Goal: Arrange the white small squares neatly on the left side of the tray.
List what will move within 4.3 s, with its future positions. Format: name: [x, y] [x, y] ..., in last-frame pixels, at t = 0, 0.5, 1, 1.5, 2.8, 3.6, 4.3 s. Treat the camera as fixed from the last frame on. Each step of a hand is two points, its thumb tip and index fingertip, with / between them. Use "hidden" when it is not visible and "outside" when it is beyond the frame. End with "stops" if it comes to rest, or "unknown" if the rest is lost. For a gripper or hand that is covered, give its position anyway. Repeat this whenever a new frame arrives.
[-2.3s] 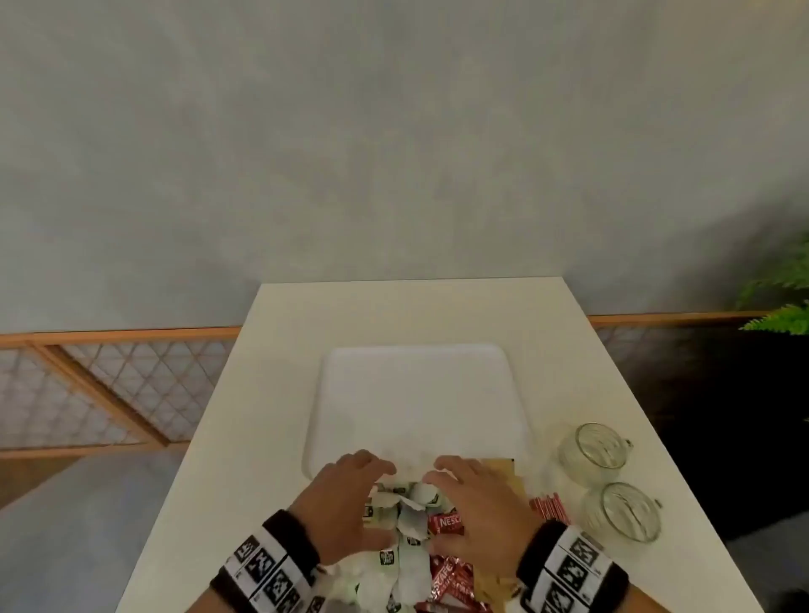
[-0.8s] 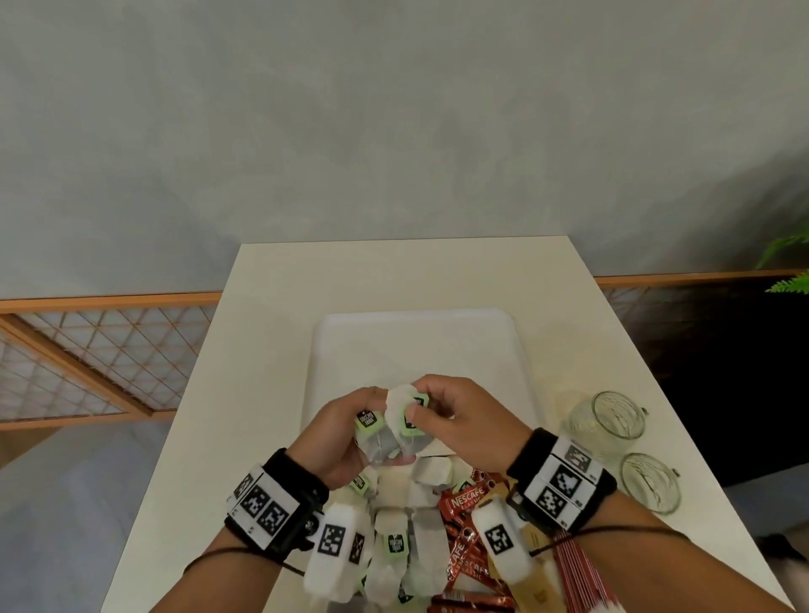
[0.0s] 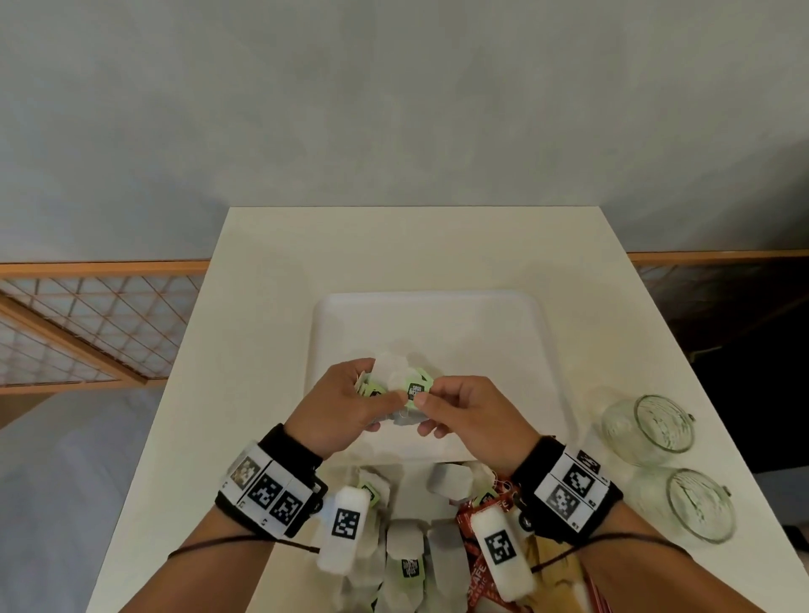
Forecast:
white tea bag with green tag: [415, 393] [412, 389] [375, 377] [363, 306] [344, 302] [329, 292] [329, 292]
left hand: [407, 391]/[407, 386] [358, 372]/[357, 374] [360, 370]/[362, 360] [311, 339]/[315, 339] [314, 341]/[316, 333] [350, 326]/[350, 328] [351, 333]/[357, 330]
right hand: [419, 396]/[416, 409] [420, 396]/[413, 368] [374, 381]/[374, 378] [366, 315]/[368, 313] [359, 298]/[364, 308] [378, 345]/[358, 328] [363, 339]/[365, 343]

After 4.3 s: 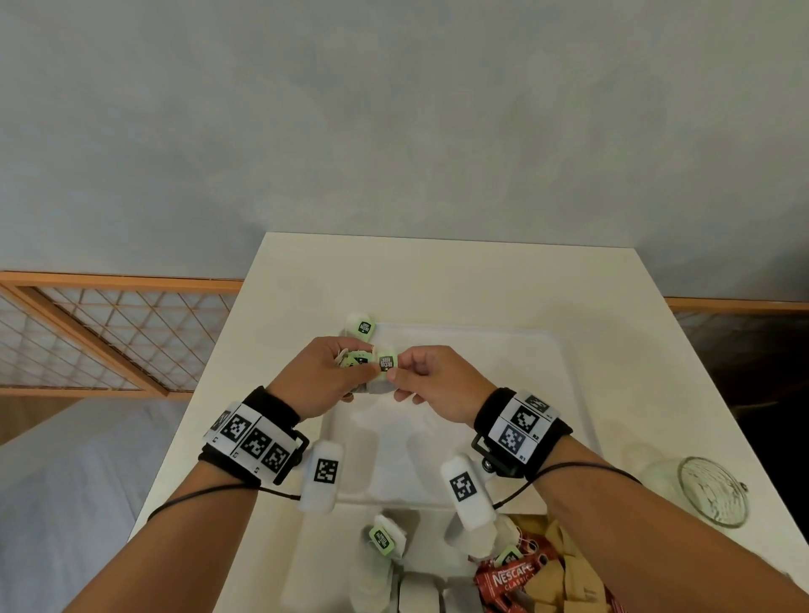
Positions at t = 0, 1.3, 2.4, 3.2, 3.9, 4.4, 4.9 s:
white tea bag with green tag: [384, 367] [372, 317] stops
white tea bag with green tag: [359, 360] [359, 337] [393, 326] [394, 322] [401, 316] stops
white tea bag with green tag: hidden hidden hidden hidden [369, 355] [387, 342] [392, 343]
left hand: [376, 364]/[382, 362] [366, 350]/[358, 338] [377, 346]/[371, 348] [368, 308]/[375, 347] [385, 315]/[393, 348] [385, 345]/[383, 342] [386, 350]/[389, 344]
right hand: [387, 371]/[389, 376] [370, 324]/[369, 331] [401, 333]/[407, 349] [384, 333]/[394, 334] [381, 363]/[386, 368] [391, 352]/[393, 355] [397, 343]/[402, 350]

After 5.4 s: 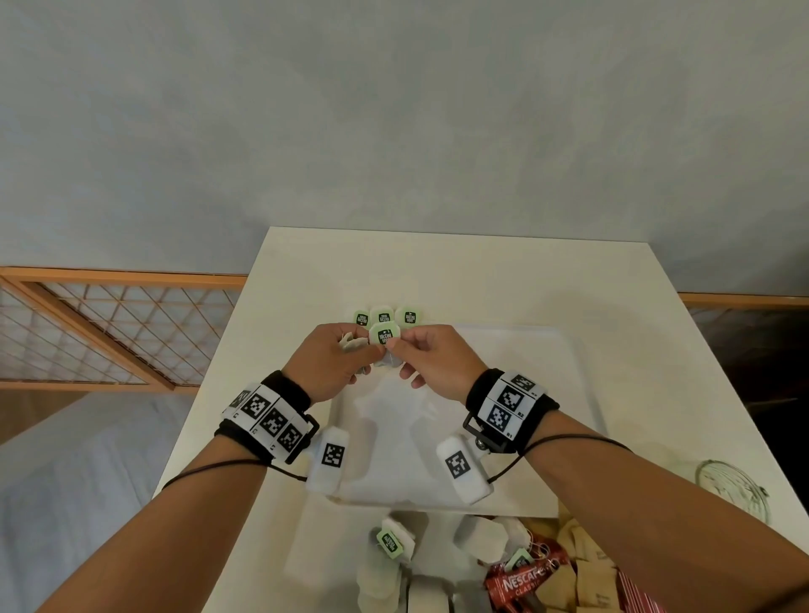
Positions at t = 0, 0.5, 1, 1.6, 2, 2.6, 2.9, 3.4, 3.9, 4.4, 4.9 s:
white tea bag with green tag: [386, 339] [364, 335] [355, 336] stops
white tea bag with green tag: hidden hidden [339, 356] [366, 351] [373, 351] [375, 347] [391, 327] [382, 335] stops
white tea bag with green tag: hidden hidden hidden hidden [345, 346] [345, 347] [338, 349] [341, 343] [353, 344] [378, 349] [394, 340]
left hand: [378, 348]/[371, 358] [341, 351]/[344, 346] [338, 377]/[350, 352] [354, 363]/[362, 349] [369, 351]/[365, 349] [368, 351]/[367, 349] [353, 362]/[356, 357] [352, 356]/[355, 357] [358, 359]/[363, 347] [383, 361]/[386, 353] [388, 361]/[389, 361]
right hand: [392, 341]/[389, 355] [372, 337]/[385, 364] [361, 338]/[375, 363] [383, 344]/[387, 351] [382, 349]/[379, 339] [379, 354]/[381, 363] [399, 333]/[409, 350] [390, 343]/[399, 356] [368, 328]/[372, 331] [384, 344]/[384, 350] [400, 343]/[403, 353]

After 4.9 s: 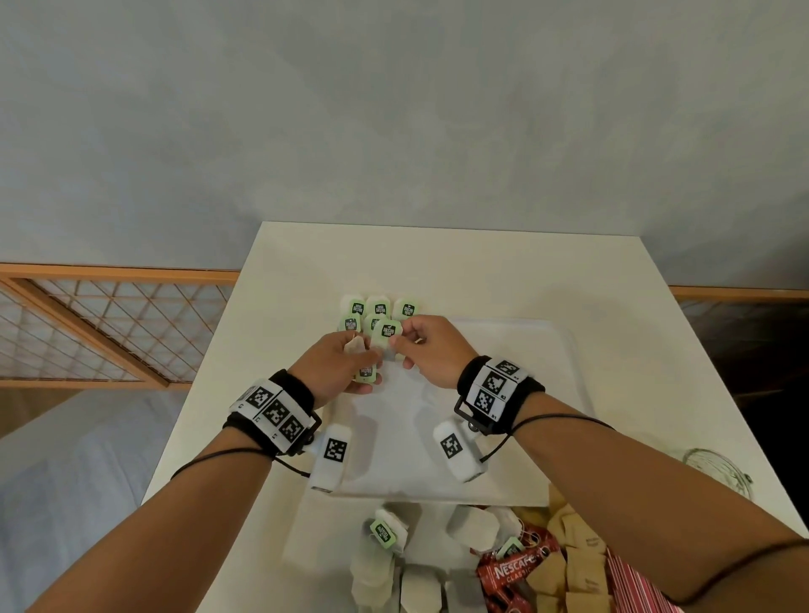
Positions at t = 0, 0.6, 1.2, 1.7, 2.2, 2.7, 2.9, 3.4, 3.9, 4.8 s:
white tea bag with green tag: [387, 334] [399, 325] stops
white tea bag with green tag: [362, 359] [355, 354] [359, 351] [365, 345] [368, 348] [351, 342] stops
left hand: [381, 354]/[383, 354] [365, 358]/[372, 351] [366, 363]/[371, 335] [355, 348]/[367, 338] [364, 346]/[370, 346] [340, 346]/[339, 347] [322, 342]/[318, 343] [338, 380]/[340, 378] [353, 497]/[385, 473] [441, 474]/[426, 478]
right hand: [393, 337]/[397, 346] [404, 328]/[410, 319] [386, 329]/[390, 329] [390, 345]/[393, 345] [373, 343]/[377, 334] [357, 342]/[366, 355] [359, 340]/[373, 353] [347, 345]/[367, 337] [444, 406]/[443, 406] [485, 502]/[481, 502]

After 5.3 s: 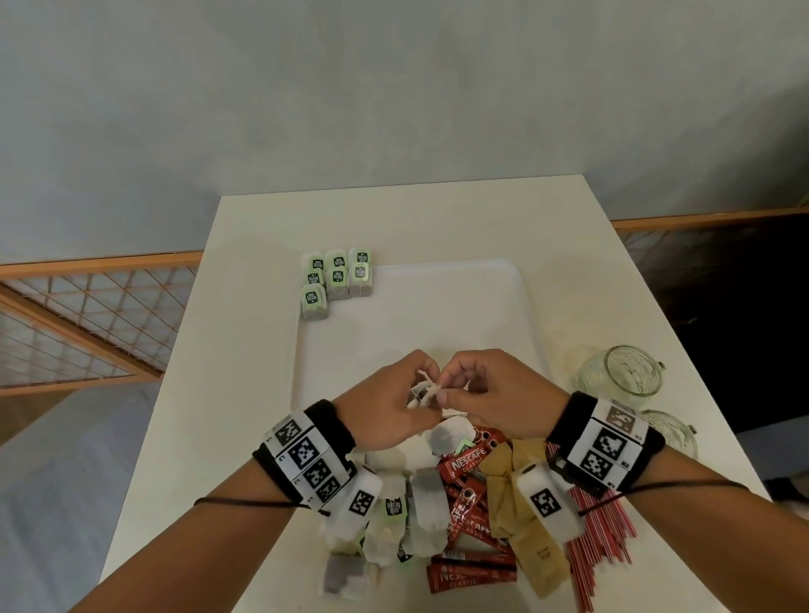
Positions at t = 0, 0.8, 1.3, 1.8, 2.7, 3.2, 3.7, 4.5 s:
white tea bag with green tag: hidden hidden [423, 375] [386, 371] [365, 358] [351, 331] [336, 276] [336, 290]
white tea bag with green tag: hidden hidden hidden [356, 347] [328, 345] [314, 321] [306, 320] [302, 305]
left hand: [439, 412]/[440, 385] [441, 423]/[431, 422] [439, 388]/[415, 349] [385, 348]/[381, 362] [356, 350]/[351, 361] [338, 324]/[334, 332] [313, 328]/[312, 332] [321, 321]/[323, 316]
right hand: [439, 393]/[440, 392] [453, 422]/[474, 435] [431, 362]/[436, 380] [399, 378]/[395, 367] [368, 353]/[378, 349] [359, 336]/[376, 347] [345, 282]/[365, 288] [337, 291]/[353, 279]

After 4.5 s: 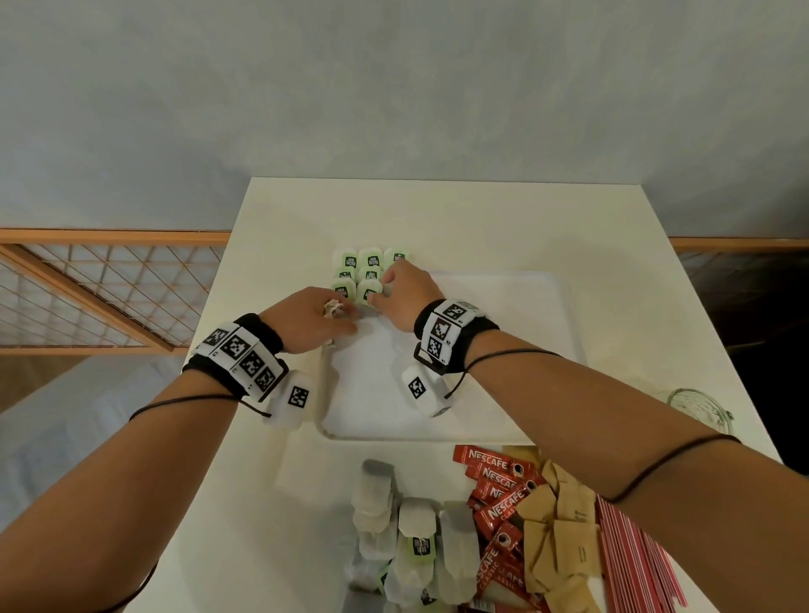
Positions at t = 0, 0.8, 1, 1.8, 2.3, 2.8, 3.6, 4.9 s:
white tea bag with green tag: hidden [398, 321] [408, 321] [412, 317] [411, 328] [433, 315] [408, 311] [392, 296]
white tea bag with green tag: [334, 307] [381, 315] [378, 314] [382, 304] [384, 307] [373, 312] [375, 296] [338, 304]
left hand: [353, 327]/[354, 321] [411, 343]/[421, 318] [405, 338]/[418, 316] [408, 316]/[416, 310] [407, 323]/[419, 321] [395, 350]/[404, 315] [404, 300]/[407, 302] [362, 305]/[371, 302]
right hand: [371, 294]/[388, 282] [406, 348]/[408, 341] [421, 336]/[425, 341] [440, 296]/[433, 312] [416, 305]/[421, 317] [438, 297]/[441, 305] [426, 308]/[428, 306] [402, 304]/[407, 309]

